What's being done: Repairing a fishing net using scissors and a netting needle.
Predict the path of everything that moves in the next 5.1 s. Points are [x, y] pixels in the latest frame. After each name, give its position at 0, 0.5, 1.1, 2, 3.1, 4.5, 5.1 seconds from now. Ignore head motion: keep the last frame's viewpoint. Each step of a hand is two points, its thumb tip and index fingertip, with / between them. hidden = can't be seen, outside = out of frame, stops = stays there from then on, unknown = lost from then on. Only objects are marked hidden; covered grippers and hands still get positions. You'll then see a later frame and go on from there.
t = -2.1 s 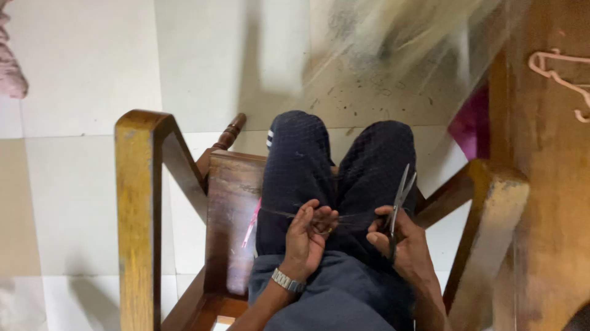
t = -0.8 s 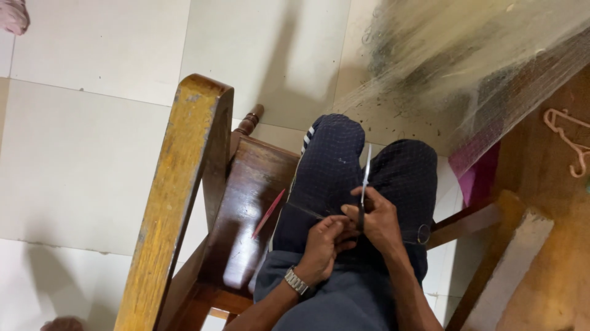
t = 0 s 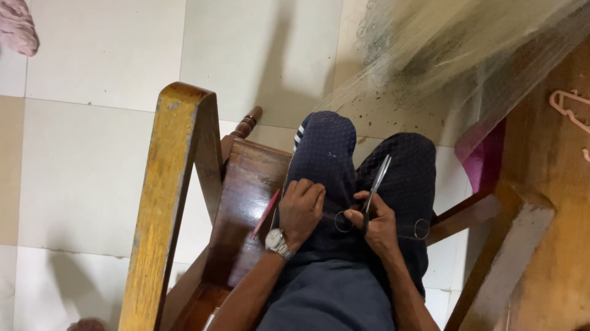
metal scissors with black handles: [372, 194] [368, 193] [371, 194] [354, 192] [353, 192] [342, 251] [339, 243]
translucent fishing net with metal rings: [424, 74] [422, 71] [422, 72] [419, 65] [420, 64] [416, 63] [413, 63]
left hand: [324, 190]/[323, 189] [324, 196]/[322, 196] [317, 213]/[313, 200] [326, 207]/[324, 204] [325, 218]/[318, 212] [323, 219]/[315, 211] [324, 224]/[315, 215]
right hand: [344, 213]/[355, 197] [344, 212]/[354, 196] [347, 213]/[356, 197] [335, 214]/[340, 197] [337, 218]/[338, 201] [332, 284]/[358, 277] [334, 275]/[348, 258]

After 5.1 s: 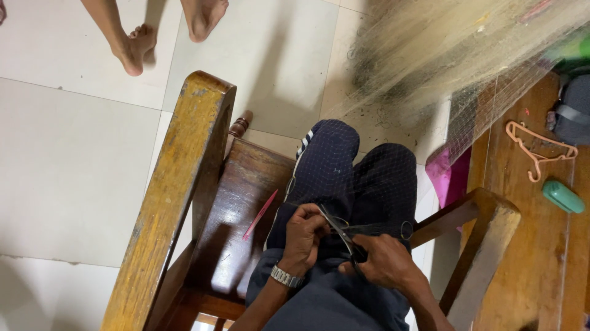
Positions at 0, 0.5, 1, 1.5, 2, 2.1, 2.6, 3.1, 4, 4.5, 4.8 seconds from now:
metal scissors with black handles: [344, 238] [345, 239] [344, 237] [349, 237] [388, 217] [385, 210] [350, 192] [371, 178] stops
translucent fishing net with metal rings: [419, 79] [421, 79] [422, 79] [423, 81] [422, 85] [423, 86] [427, 88] [420, 88] stops
left hand: [328, 221]/[320, 211] [327, 221]/[319, 211] [328, 222]/[319, 213] [328, 221]/[319, 212] [333, 222]/[322, 206] [336, 221]/[321, 205] [337, 220]/[324, 206] [342, 222]/[330, 207] [347, 215]/[346, 214] stops
right hand: [341, 268]/[351, 253] [341, 269]/[360, 258] [342, 266]/[353, 247] [343, 262]/[348, 244] [366, 242]/[372, 227] [362, 231]/[369, 211] [344, 221]/[339, 202] [352, 207]/[354, 186] [347, 214]/[350, 193] [350, 209]/[353, 188] [350, 207]/[352, 186]

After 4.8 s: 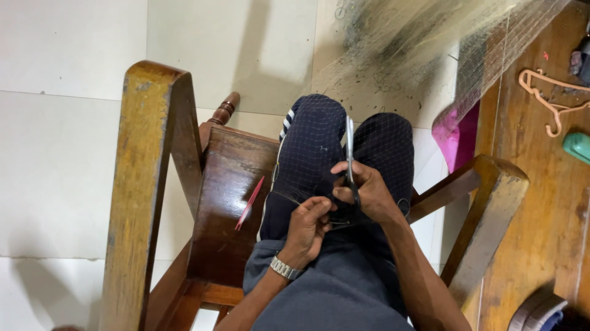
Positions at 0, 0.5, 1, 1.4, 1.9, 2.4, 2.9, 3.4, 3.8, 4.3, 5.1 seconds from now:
metal scissors with black handles: [350, 162] [355, 162] [498, 210] [485, 215] [514, 224] [513, 222] [467, 220] [443, 223] [422, 222] [375, 222] [371, 222]
translucent fishing net with metal rings: [398, 49] [403, 49] [413, 48] [425, 53] [429, 48] [432, 44] [428, 40] [428, 40] [425, 41] [416, 41] [401, 35]
left hand: [330, 203]/[330, 201] [329, 202]/[329, 201] [325, 204]/[324, 207] [326, 203]/[325, 203] [331, 197]/[329, 198] [334, 193]/[332, 193] [327, 191]/[325, 191] [326, 192]/[324, 192] [327, 193]/[325, 193] [326, 192]/[326, 193] [321, 191]/[325, 188]
right hand: [332, 193]/[333, 170] [337, 195]/[338, 172] [463, 239]/[457, 201] [454, 236]/[449, 209] [483, 248]/[471, 213] [488, 251]/[471, 211] [439, 246]/[438, 210] [420, 245]/[420, 216] [403, 247]/[407, 224] [376, 255]/[377, 237] [373, 254]/[378, 241]

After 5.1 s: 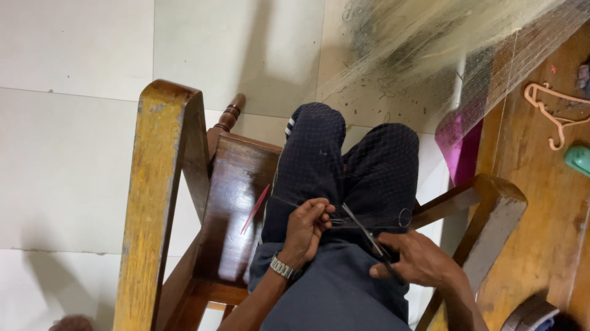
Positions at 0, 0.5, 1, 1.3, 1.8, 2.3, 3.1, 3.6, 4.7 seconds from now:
metal scissors with black handles: [371, 239] [360, 238] [409, 225] [401, 231] [394, 241] [393, 237] [398, 237] [403, 238] [397, 240]
translucent fishing net with metal rings: [407, 57] [405, 56] [431, 64] [429, 65] [452, 49] [443, 68] [440, 68] [443, 67] [445, 67]
left hand: [324, 205]/[328, 202] [326, 205]/[326, 201] [303, 213]/[306, 215] [336, 192]/[345, 184] [351, 201]/[352, 204] [355, 193]/[355, 197] [358, 191]/[359, 195] [358, 190]/[366, 188] [376, 204]/[372, 205]
right hand: [371, 271]/[377, 258] [364, 271]/[375, 258] [383, 241]/[390, 219] [381, 250]/[381, 226] [371, 253]/[380, 218] [369, 247]/[383, 215] [378, 249]/[382, 215] [383, 253]/[384, 217] [375, 254]/[386, 219]

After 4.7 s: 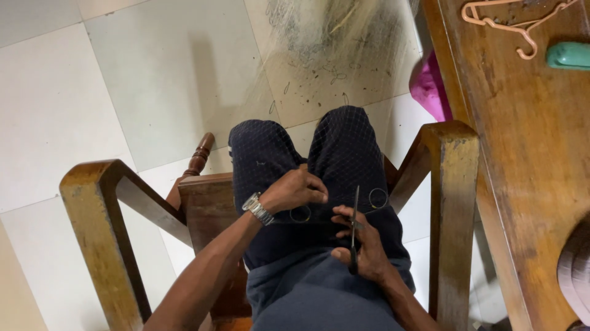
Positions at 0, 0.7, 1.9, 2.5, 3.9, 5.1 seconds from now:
metal scissors with black handles: [354, 228] [337, 238] [327, 226] [334, 224] [329, 235] [304, 222]
translucent fishing net with metal rings: [327, 41] [324, 44] [316, 45] [309, 49] [302, 53] [294, 55]
left hand: [326, 198]/[326, 200] [314, 189]/[313, 195] [311, 189]/[310, 196] [298, 184]/[301, 186] [294, 192]/[298, 196] [290, 189]/[294, 194]
right hand: [332, 251]/[339, 210] [336, 256]/[321, 254] [318, 238]/[315, 239] [332, 238]/[322, 235] [319, 256]/[317, 249] [308, 233]/[294, 241]

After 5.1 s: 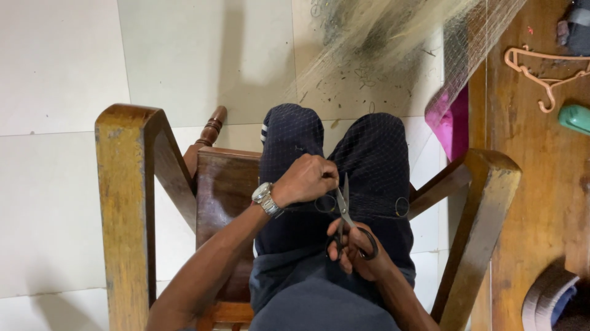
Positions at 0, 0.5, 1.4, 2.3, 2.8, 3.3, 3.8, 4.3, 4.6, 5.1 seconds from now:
metal scissors with black handles: [346, 217] [360, 233] [360, 170] [389, 201] [330, 194] [344, 185] [357, 176] stops
translucent fishing net with metal rings: [380, 50] [377, 49] [367, 44] [387, 57] [370, 54] [369, 55] [366, 52] [368, 53] [368, 55] [373, 58]
left hand: [335, 181]/[336, 187] [326, 178]/[329, 186] [287, 184]/[290, 185] [330, 231]/[327, 230] [328, 233]/[324, 231] [320, 228]/[321, 228] [321, 229]/[321, 230] [322, 227]/[322, 221] [330, 227]/[329, 219] [332, 229]/[332, 225]
right hand: [353, 229]/[328, 234] [362, 258]/[339, 245] [334, 186]/[344, 166] [369, 225]/[370, 204] [327, 226]/[317, 206] [331, 216]/[325, 198] [336, 204]/[338, 183] stops

